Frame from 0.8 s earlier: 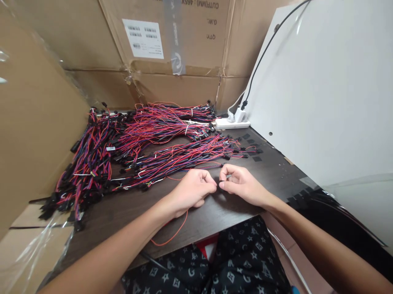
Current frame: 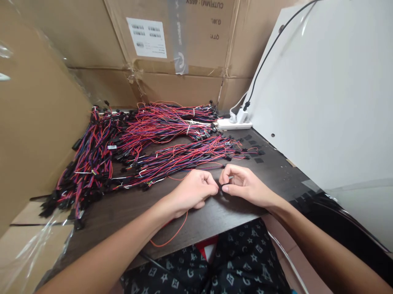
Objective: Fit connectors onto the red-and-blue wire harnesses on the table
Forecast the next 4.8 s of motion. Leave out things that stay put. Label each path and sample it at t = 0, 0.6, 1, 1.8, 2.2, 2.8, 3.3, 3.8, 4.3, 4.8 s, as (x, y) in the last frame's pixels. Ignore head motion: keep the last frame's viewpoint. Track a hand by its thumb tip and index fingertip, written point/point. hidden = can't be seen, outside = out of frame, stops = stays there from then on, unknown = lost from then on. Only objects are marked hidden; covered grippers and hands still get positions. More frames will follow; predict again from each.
red-and-blue wire harness: (183, 215) (182, 215) (182, 215) (182, 215) (184, 218) (180, 213) (178, 216) (212, 187) (177, 230) (182, 219)
left hand: (218, 193)/(215, 189) (217, 191)/(216, 190) (215, 192)/(215, 190) (215, 189)/(211, 188) (215, 186)/(216, 184) (218, 188)/(213, 191) (217, 188)/(218, 192) (217, 188)/(221, 185) (218, 186)/(217, 197) (217, 185)/(214, 189)
right hand: (221, 190)/(228, 184) (226, 188)/(232, 184) (222, 191)/(226, 187) (219, 188)/(223, 187) (217, 183)/(220, 187) (224, 185)/(220, 183) (219, 184)/(224, 188) (215, 180)/(223, 185) (219, 178)/(212, 174) (221, 186)/(221, 190)

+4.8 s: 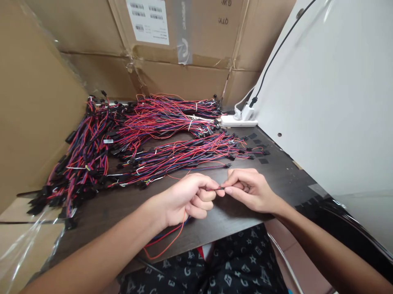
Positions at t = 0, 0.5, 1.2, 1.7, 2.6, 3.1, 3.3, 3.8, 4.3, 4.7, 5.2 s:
red-and-blue wire harness: (181, 224) (182, 223) (183, 204) (191, 212) (193, 197) (195, 192) (195, 190) (199, 188) (198, 192) (195, 196) (189, 199)
black tape piece: hidden hidden hidden hidden hidden hidden hidden hidden (335, 200) (204, 185) (194, 190)
left hand: (220, 188)/(216, 193) (221, 189)/(218, 199) (217, 191)/(218, 195) (218, 211)/(213, 216) (200, 203)/(195, 209) (201, 200)/(196, 206) (202, 198)/(194, 204) (202, 199)/(196, 201) (204, 199)/(199, 204) (198, 200)/(196, 184) (196, 200)/(195, 182)
right hand: (224, 189)/(223, 193) (218, 184)/(223, 194) (225, 185)/(222, 190) (242, 187)/(236, 190) (252, 169)/(244, 174) (253, 166)/(244, 170) (252, 165)/(242, 167) (306, 218)/(302, 208) (308, 235)/(293, 222) (209, 182)/(199, 183) (202, 183)/(188, 185)

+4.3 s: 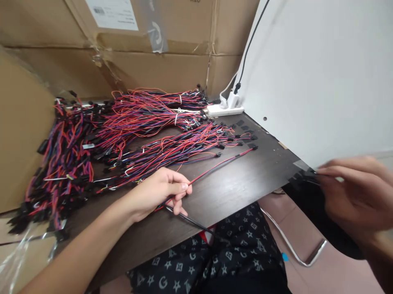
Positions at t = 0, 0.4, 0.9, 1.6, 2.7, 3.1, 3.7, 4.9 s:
red-and-blue wire harness: (190, 185) (188, 189) (182, 193) (185, 193) (179, 188) (178, 189) (177, 188) (176, 184)
black tape piece: (312, 172) (194, 177) (186, 184) (185, 187) (182, 181) stops
left hand: (196, 190)/(192, 196) (191, 193)/(187, 178) (188, 193)/(187, 176) (191, 193)/(186, 196) (186, 191)/(182, 189) (185, 190)/(182, 190) (186, 189)/(179, 190) (179, 191)/(180, 188)
right hand: (291, 207)/(279, 198) (200, 174)/(189, 176) (193, 176)/(179, 180) (191, 183)/(181, 181) (180, 184)/(184, 181) (176, 188)/(183, 183) (179, 190)/(184, 182) (181, 187)/(186, 182)

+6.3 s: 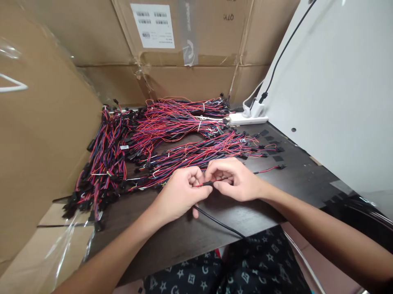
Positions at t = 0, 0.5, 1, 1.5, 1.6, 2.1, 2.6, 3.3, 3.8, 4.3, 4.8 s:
red-and-blue wire harness: (203, 185) (198, 182) (198, 181) (196, 180) (197, 179) (201, 181) (200, 178) (202, 179) stops
black tape piece: (208, 184) (205, 181) (203, 179) (204, 177) stops
left hand: (212, 190)/(203, 188) (196, 182)/(198, 188) (196, 180)/(201, 182) (205, 180)/(199, 174) (211, 181)/(201, 173) (211, 185)/(205, 185) (209, 183)/(202, 180) (205, 182)/(202, 178) (206, 182)/(203, 178) (205, 184)/(205, 186) (207, 183)/(204, 182)
right hand: (219, 185)/(209, 186) (204, 179)/(207, 178) (201, 178)/(204, 172) (205, 175)/(205, 170) (204, 175)/(206, 169) (209, 176)/(214, 180) (205, 174)/(204, 170) (210, 184)/(210, 177) (209, 180)/(211, 182) (212, 181)/(209, 189) (210, 176)/(210, 181)

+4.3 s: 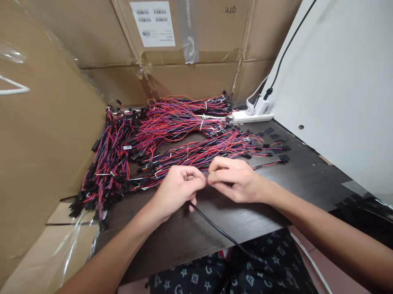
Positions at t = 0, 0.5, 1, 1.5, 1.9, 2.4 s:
red-and-blue wire harness: (205, 180) (205, 177) (206, 178) (207, 173) (207, 167) (206, 173)
left hand: (207, 184)/(207, 186) (209, 183)/(206, 182) (208, 180)/(208, 188) (204, 176)/(206, 178) (199, 169)/(204, 174) (201, 174)/(203, 184)
right hand: (214, 181)/(211, 189) (212, 176)/(212, 181) (211, 178)/(212, 185) (212, 174)/(214, 181) (253, 167)/(253, 175) (262, 175)/(270, 184)

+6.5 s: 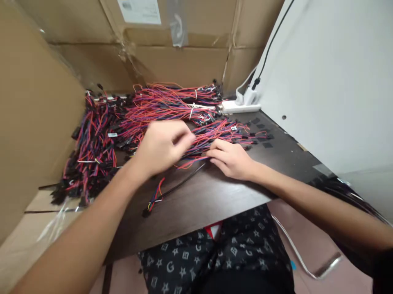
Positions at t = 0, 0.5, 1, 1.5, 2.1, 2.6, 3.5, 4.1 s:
red-and-blue wire harness: (196, 161) (201, 156) (201, 157) (200, 156) (201, 154) (202, 155) (200, 155) (195, 163)
left hand: (198, 141)/(193, 143) (197, 164)/(198, 166) (194, 163)/(191, 171) (191, 159)/(192, 158) (191, 153)/(192, 161) (188, 154)/(185, 163) (186, 154)/(185, 161) (187, 157)/(189, 164)
right hand: (211, 157)/(206, 157) (215, 153)/(210, 154) (214, 155)/(210, 159) (226, 158)/(231, 168) (230, 153)/(228, 158) (239, 152)/(246, 161) (233, 164)/(227, 156) (213, 178)/(216, 183)

